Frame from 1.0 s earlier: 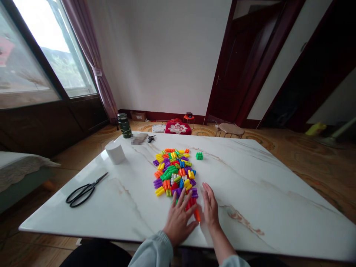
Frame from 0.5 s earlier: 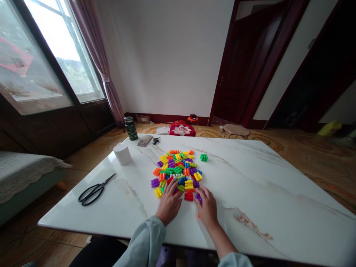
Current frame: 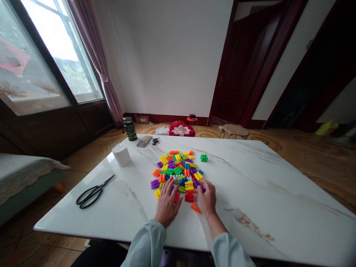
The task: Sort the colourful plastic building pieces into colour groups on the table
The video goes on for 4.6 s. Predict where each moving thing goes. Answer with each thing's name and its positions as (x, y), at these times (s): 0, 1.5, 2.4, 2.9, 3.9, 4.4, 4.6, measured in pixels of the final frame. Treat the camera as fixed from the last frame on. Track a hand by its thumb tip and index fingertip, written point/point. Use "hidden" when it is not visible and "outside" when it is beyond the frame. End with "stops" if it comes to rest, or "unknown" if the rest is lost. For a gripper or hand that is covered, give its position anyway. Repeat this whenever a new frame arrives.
purple building brick: (201, 188) (198, 193) (193, 190) (204, 184) (205, 161) stops
purple building brick: (155, 184) (157, 183) (188, 190) (198, 202) stops
yellow building brick: (198, 176) (198, 176) (198, 176) (198, 176) (198, 176) (196, 184) (195, 185)
left hand: (179, 196)/(180, 186) (157, 187)/(157, 178) (185, 195)/(189, 185) (175, 196)/(172, 181) stops
right hand: (201, 186)/(199, 182) (195, 189)/(194, 190) (195, 192)/(194, 186) (208, 183)/(208, 181) (205, 167)/(205, 166) (200, 177)/(199, 177) (197, 176)/(198, 177)

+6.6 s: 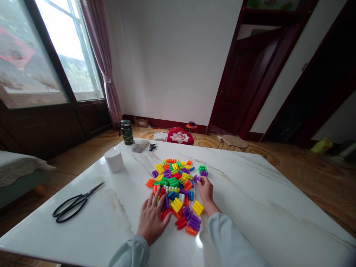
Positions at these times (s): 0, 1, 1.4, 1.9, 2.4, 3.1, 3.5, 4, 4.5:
purple building brick: (198, 179) (205, 177) stops
yellow building brick: (197, 208) (197, 208) (197, 208) (197, 208) (197, 208) (197, 208) (196, 203) (190, 192) (190, 193)
right hand: (200, 180)/(199, 178) (208, 178)/(208, 175) (203, 182)/(203, 178) unknown

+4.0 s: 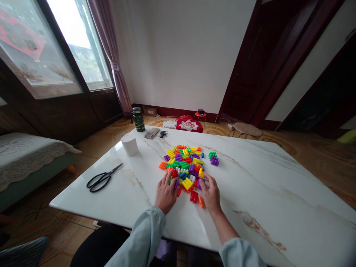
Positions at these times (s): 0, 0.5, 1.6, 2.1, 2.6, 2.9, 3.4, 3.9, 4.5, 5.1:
purple building brick: hidden (188, 185) (187, 190) (181, 189) (178, 188) (195, 191) (192, 206) stops
left hand: (177, 185)/(177, 179) (188, 183)/(188, 184) (179, 189)/(184, 181) (181, 185)/(179, 178) (179, 185)/(180, 179) (180, 184)/(181, 180) (183, 190)/(188, 180) (184, 190)/(188, 181) (184, 189)/(189, 186) (185, 188)/(186, 178)
right hand: (201, 179)/(203, 174) (197, 193)/(197, 183) (189, 195)/(189, 184) (184, 191)/(182, 183) (209, 182)/(210, 175) (207, 186)/(201, 180) (206, 183)/(201, 183) stops

